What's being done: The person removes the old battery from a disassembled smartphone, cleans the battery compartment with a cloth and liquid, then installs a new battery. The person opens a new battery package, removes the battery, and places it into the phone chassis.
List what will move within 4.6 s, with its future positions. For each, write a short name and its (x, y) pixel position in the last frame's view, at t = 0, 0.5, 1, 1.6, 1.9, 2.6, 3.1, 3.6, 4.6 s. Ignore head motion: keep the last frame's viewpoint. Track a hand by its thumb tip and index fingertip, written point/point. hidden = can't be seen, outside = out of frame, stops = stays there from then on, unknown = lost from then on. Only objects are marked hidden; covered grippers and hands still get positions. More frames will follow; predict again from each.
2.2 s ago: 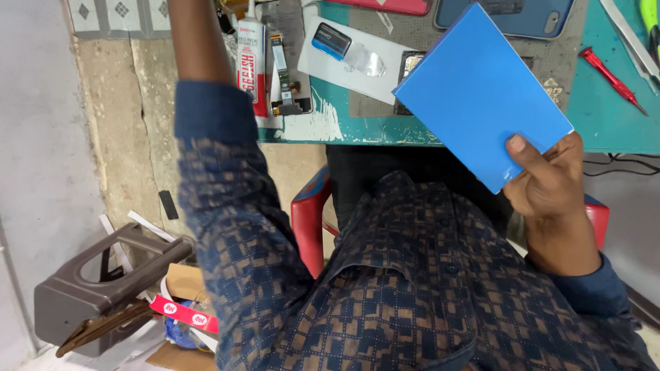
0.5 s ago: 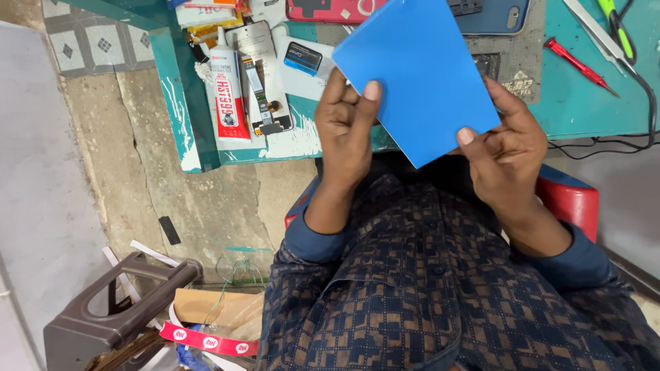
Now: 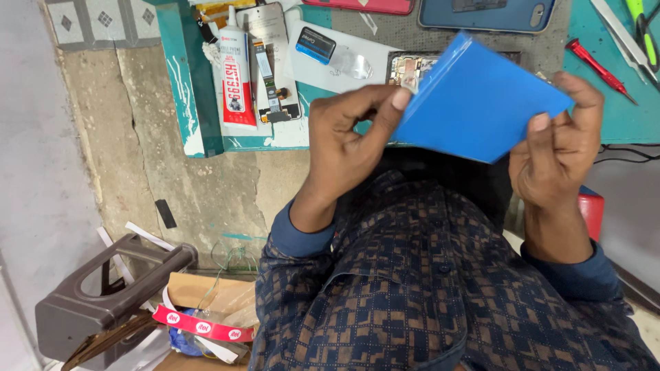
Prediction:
blue cardboard battery box: (478, 100) (497, 117) (507, 124) (490, 122) (490, 118) (516, 117) (502, 131) (489, 116) (475, 125)
left hand: (403, 99)/(407, 91) (416, 126)/(421, 81) (425, 143)/(435, 91) (419, 132)/(422, 91) (423, 155)/(410, 90) (416, 132)/(414, 108) (399, 116)/(401, 95) (394, 112)/(398, 94) (395, 125)/(396, 105)
right hand: (538, 116)/(559, 82) (561, 103)/(589, 65) (573, 106)/(604, 63) (554, 86)/(552, 63) (555, 90)/(556, 64) (595, 121)/(611, 90) (568, 163)/(574, 148) (560, 119)/(582, 90) (541, 131)/(555, 109)

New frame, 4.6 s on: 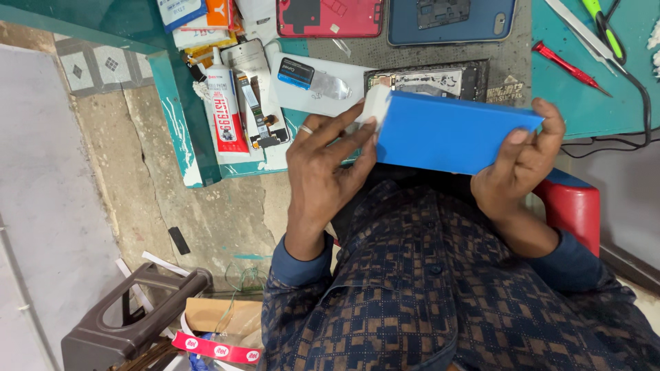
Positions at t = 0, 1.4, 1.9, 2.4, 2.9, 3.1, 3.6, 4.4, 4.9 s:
blue cardboard battery box: (454, 132) (437, 138) (430, 147) (405, 157) (418, 176) (407, 191) (410, 202) (394, 196) (387, 202)
clear plastic battery case: hidden hidden hidden (404, 152) (415, 158) (409, 176) (436, 80) (419, 107) (414, 110)
white Ytel battery pouch: hidden hidden hidden (404, 153) (419, 178) (409, 190) (430, 100) (413, 122) (408, 129)
left hand: (375, 140)/(373, 122) (358, 122)/(355, 114) (315, 96)/(314, 84) (354, 118)/(407, 100) (400, 161)/(437, 135) (396, 168)/(445, 159) (400, 198)/(452, 146) (368, 132)/(431, 122) (367, 144)/(426, 132)
right hand: (520, 131)/(532, 109) (471, 156)/(509, 127) (446, 171)/(470, 157) (407, 254)/(397, 212) (426, 117)/(419, 97) (428, 120)/(421, 117) (478, 21)/(469, 16) (443, 81)/(443, 51) (448, 85)/(454, 59)

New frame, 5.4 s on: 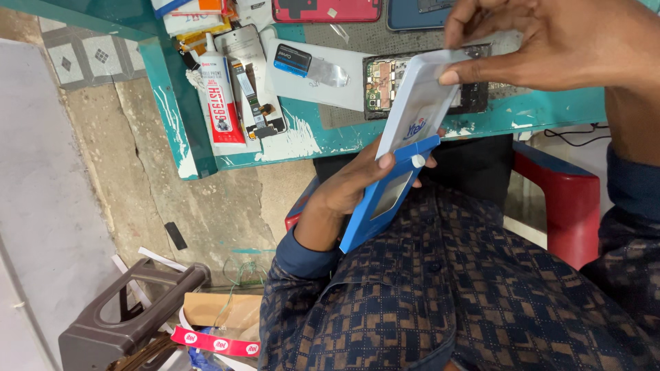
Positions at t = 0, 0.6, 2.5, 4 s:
clear plastic battery case: (419, 109) (417, 111) (505, 78) (392, 82)
white Ytel battery pouch: (417, 124) (413, 127) (492, 83) (396, 77)
left hand: (388, 156)/(420, 117) (382, 163)/(423, 120) outside (382, 93)/(380, 43)
right hand: (456, 83)/(456, 47) (453, 95)/(467, 55) (535, 73)/(529, 60) (426, 156)/(429, 125)

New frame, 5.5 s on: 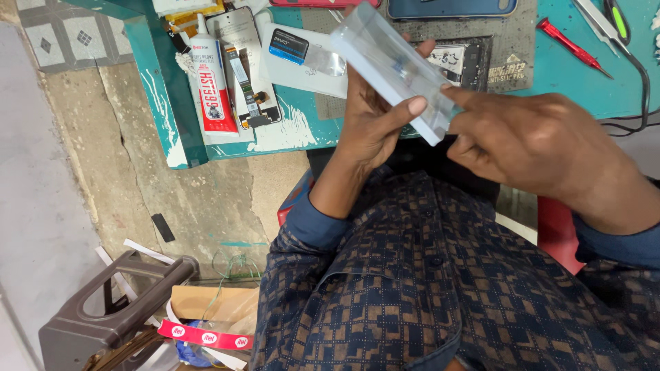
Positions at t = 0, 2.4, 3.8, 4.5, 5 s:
white Ytel battery pouch: (401, 68) (508, 67) hidden hidden hidden
white phone battery with yellow edges: hidden (505, 75) (389, 104) (416, 102) (415, 108)
small battery connector cover: hidden hidden hidden (405, 63) (424, 81)
left hand: (424, 100)/(372, 19) outside (350, 77)/(362, 66) (408, 102)/(381, 53) (417, 104)/(416, 79)
right hand: (461, 143)/(473, 123) (497, 95)/(490, 82) unknown

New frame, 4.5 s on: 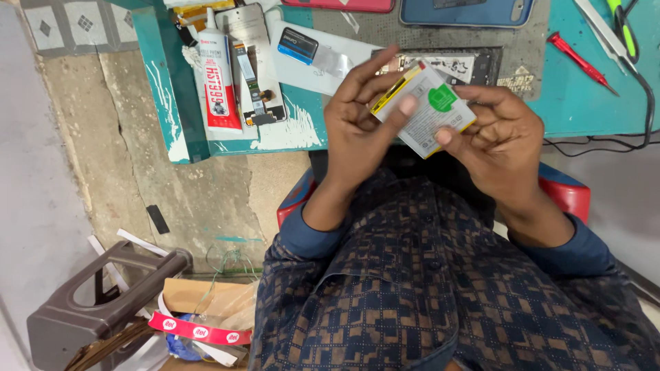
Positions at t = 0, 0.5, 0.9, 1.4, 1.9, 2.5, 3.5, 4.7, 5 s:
white phone battery with yellow edges: (424, 109) (423, 115) (426, 116) (428, 104) (422, 97) (421, 100) (411, 124) (400, 143) (395, 144)
small battery connector cover: (415, 69) (434, 89) (431, 84) hidden hidden hidden (434, 91) (417, 103) (419, 103)
left hand: (416, 109)/(391, 58) (425, 112)/(425, 86) (428, 125)/(423, 85) (422, 123)/(424, 83) (407, 125)/(405, 86) (408, 125)/(394, 89) (402, 120)/(359, 52) (402, 99)/(401, 89) (402, 98)/(402, 87)
right hand: (441, 131)/(453, 90) (440, 112)/(443, 104) (437, 104)/(436, 86) (428, 107)/(437, 96) (431, 107)/(442, 99) (434, 104)/(442, 98) (432, 99)/(446, 97) (424, 107)/(428, 101) (428, 106)/(426, 100)

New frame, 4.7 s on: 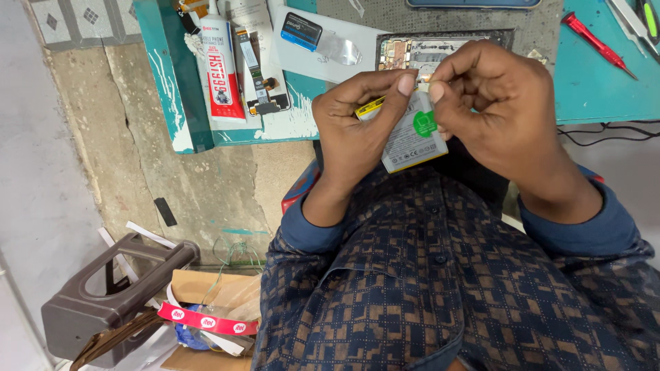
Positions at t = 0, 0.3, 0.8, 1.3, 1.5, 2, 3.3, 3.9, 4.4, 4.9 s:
white phone battery with yellow edges: (406, 130) (402, 131) (400, 134) (404, 137) (404, 139) (387, 156) (422, 109) (457, 138) (571, 71) (537, 61)
small battery connector cover: (424, 88) (427, 88) (428, 89) (437, 88) (436, 87) (543, 16) hidden hidden hidden hidden
left hand: (408, 84)/(407, 74) (408, 84)/(409, 72) (414, 88)/(400, 56) (420, 92)/(404, 49) (421, 93)/(403, 48) (406, 114)/(372, 43) (404, 80)/(391, 49) (441, 144)/(433, 102) (475, 135)/(461, 64) (460, 121)/(427, 48)
right hand: (431, 92)/(436, 86) (436, 91)/(434, 85) (439, 86)/(434, 90) (446, 85)/(441, 87) (441, 85)/(451, 83) (558, 23)/(544, 18) (496, 110)/(522, 79) (457, 167)/(454, 110) (630, 63)/(545, 66) (554, 71)/(515, 39)

